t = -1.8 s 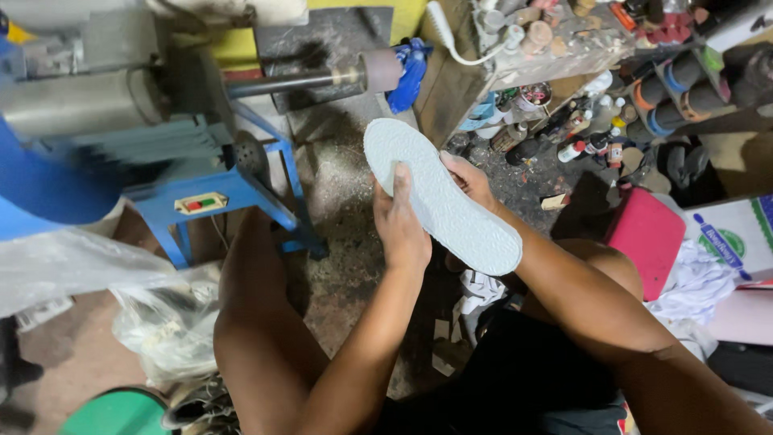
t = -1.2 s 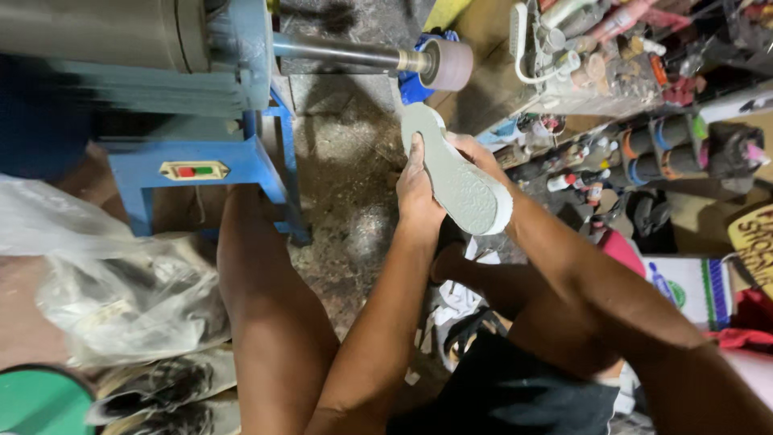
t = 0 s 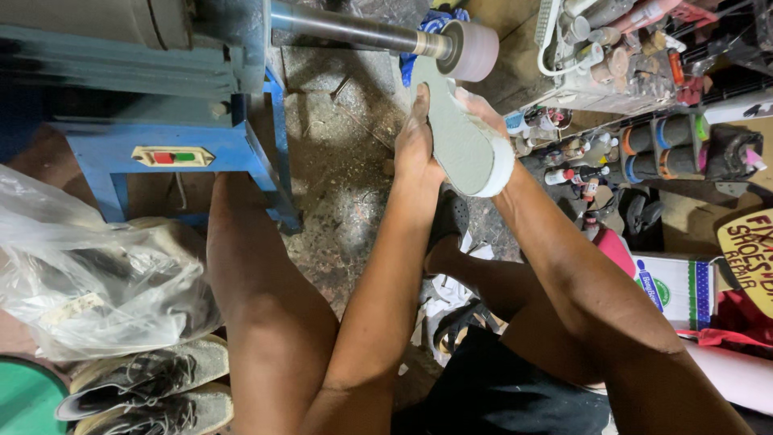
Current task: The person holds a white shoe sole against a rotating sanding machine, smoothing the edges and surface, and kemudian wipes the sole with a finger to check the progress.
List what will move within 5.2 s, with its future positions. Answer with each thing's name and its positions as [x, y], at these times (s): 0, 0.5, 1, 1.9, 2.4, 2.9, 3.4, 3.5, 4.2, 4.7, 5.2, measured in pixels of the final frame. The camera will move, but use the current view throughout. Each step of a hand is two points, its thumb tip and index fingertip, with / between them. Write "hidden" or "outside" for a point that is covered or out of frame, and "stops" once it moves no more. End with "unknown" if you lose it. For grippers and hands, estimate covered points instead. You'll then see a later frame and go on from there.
stacked white foam shoe soles: [457, 130] [459, 139] [456, 149] [450, 136] [448, 124] [452, 137] [455, 155] [456, 158] [438, 159] [438, 163] [432, 167]
left hand: [418, 90]/[440, 84] [421, 98]/[445, 94] [421, 107]/[445, 107] [410, 101]/[431, 96] [411, 86]/[433, 83] [414, 99]/[440, 96] [419, 113]/[444, 109] [419, 115]/[441, 110] [427, 140]/[420, 124] [428, 142]/[421, 132] [409, 128]/[411, 120]
right hand: [464, 93]/[446, 99] [465, 104]/[446, 115] [466, 120]/[443, 131] [457, 104]/[438, 110] [456, 86]/[435, 92] [460, 105]/[442, 109] [466, 131]/[440, 114] [465, 132]/[440, 123] [468, 144]/[432, 143] [480, 127]/[431, 132] [457, 130]/[433, 123]

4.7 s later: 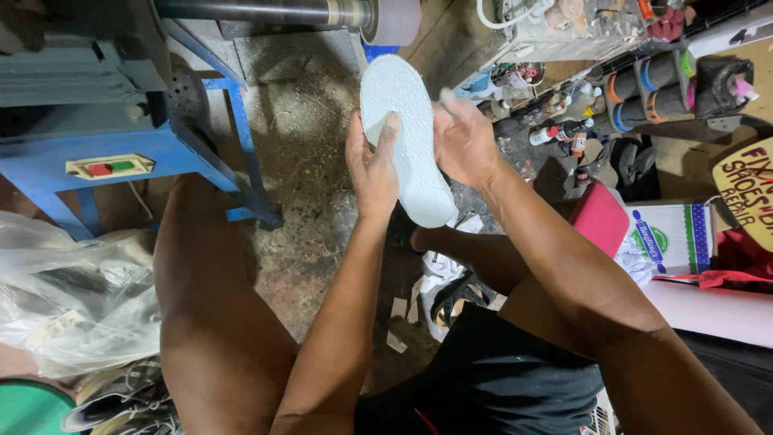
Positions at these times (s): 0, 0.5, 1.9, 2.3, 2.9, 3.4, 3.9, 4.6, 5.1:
stacked white foam shoe soles: [408, 140] [404, 145] [416, 127] [421, 132] [421, 137] [412, 144] [401, 144] [397, 151] [405, 142]
left hand: [392, 119]/[387, 108] [371, 106]/[377, 96] [375, 77]/[402, 81] [377, 81]/[409, 88] [379, 87]/[405, 88] [388, 103]/[395, 103] [392, 108]/[387, 113] [376, 106]/[390, 103] [396, 108]/[384, 109]
right hand: [449, 95]/[398, 107] [422, 101]/[400, 96] [400, 73]/[372, 84] [406, 81]/[379, 87] [406, 89]/[379, 84] [441, 94]/[400, 91] [427, 90]/[415, 87] [420, 92]/[398, 81] [399, 80]/[368, 95]

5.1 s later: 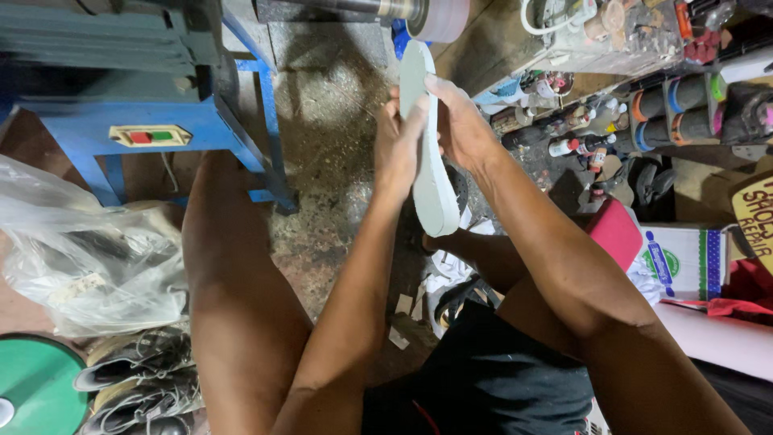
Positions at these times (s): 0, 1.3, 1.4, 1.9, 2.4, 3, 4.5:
left hand: [423, 105]/[409, 106] [448, 117]/[413, 96] [450, 119]/[412, 95] [451, 128]/[407, 98] [458, 146]/[395, 91] [451, 152]/[389, 97] [438, 105]/[393, 77]
right hand: [430, 77]/[397, 90] [438, 85]/[406, 84] [439, 87]/[411, 78] [439, 97]/[413, 76] [462, 105]/[423, 97] [468, 97]/[424, 93] [432, 74]/[406, 76]

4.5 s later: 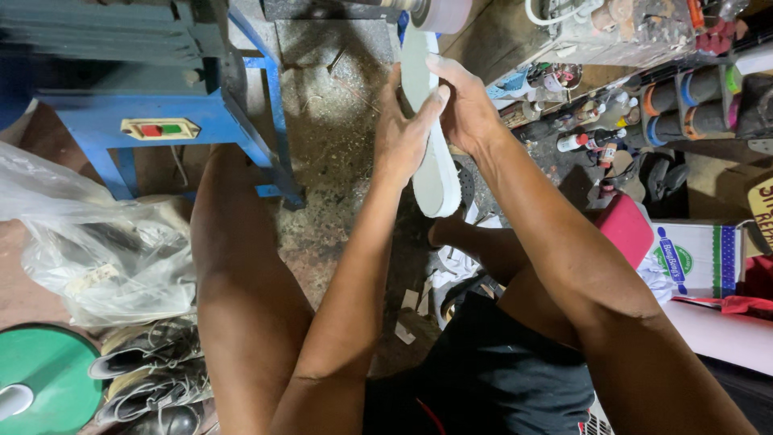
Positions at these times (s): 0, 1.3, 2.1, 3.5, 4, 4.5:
left hand: [442, 93]/[397, 66] [445, 127]/[407, 73] [448, 139]/[395, 79] [450, 97]/[403, 63] [451, 114]/[401, 64] [455, 121]/[405, 66]
right hand: [436, 62]/[410, 65] [439, 91]/[420, 54] [448, 93]/[426, 82] [420, 57]/[429, 69] [423, 67]/[427, 76] [426, 75]/[423, 72]

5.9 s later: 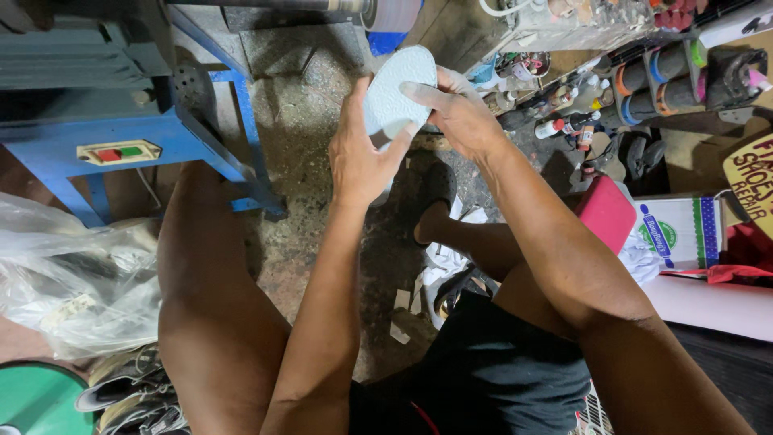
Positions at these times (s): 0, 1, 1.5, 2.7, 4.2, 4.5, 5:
stacked white foam shoe soles: [394, 111] [394, 131] [400, 128] [400, 124] [399, 110] [393, 106] [385, 106]
left hand: [412, 128]/[361, 74] [412, 126]/[363, 69] [412, 96]/[364, 68] [421, 118]/[376, 61] [417, 132]/[375, 57] [411, 128]/[376, 55] [405, 127]/[372, 49]
right hand: [409, 88]/[397, 76] [392, 87]/[391, 74] [389, 56]/[389, 71] [395, 79]/[387, 60] [413, 82]/[399, 69] [418, 82]/[401, 72] [408, 84]/[399, 96]

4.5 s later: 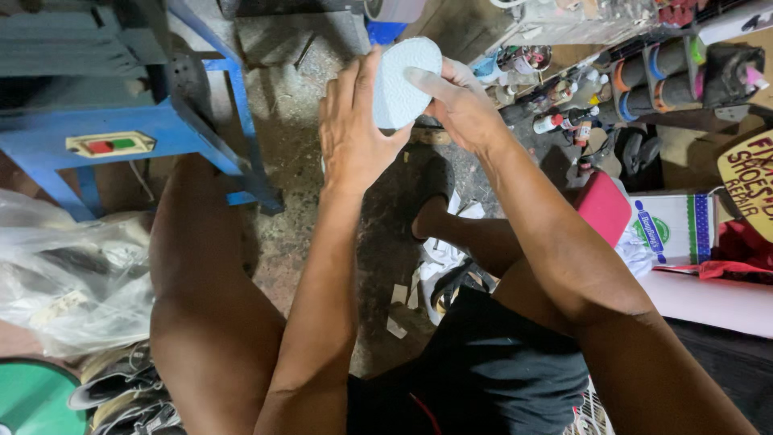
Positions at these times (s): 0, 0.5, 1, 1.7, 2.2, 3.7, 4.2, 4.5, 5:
stacked white foam shoe soles: [389, 99] [381, 99] [370, 90] [382, 88] [380, 80] [381, 78] [381, 69] [360, 72] [378, 71]
left hand: [407, 122]/[372, 45] [401, 120]/[368, 39] [365, 105]/[395, 114] [381, 82]/[393, 83] [380, 72]/[392, 72] [386, 77]/[389, 77] [385, 77]/[395, 79] [382, 81]/[389, 84] [374, 77]/[389, 67]
right hand: [415, 74]/[398, 64] [405, 76]/[395, 88] [398, 70]/[386, 70] [385, 55]/[404, 62] [384, 39]/[397, 43] [399, 55]/[399, 49] [398, 51]/[396, 46] [419, 69]/[411, 73] [393, 61]/[394, 57]

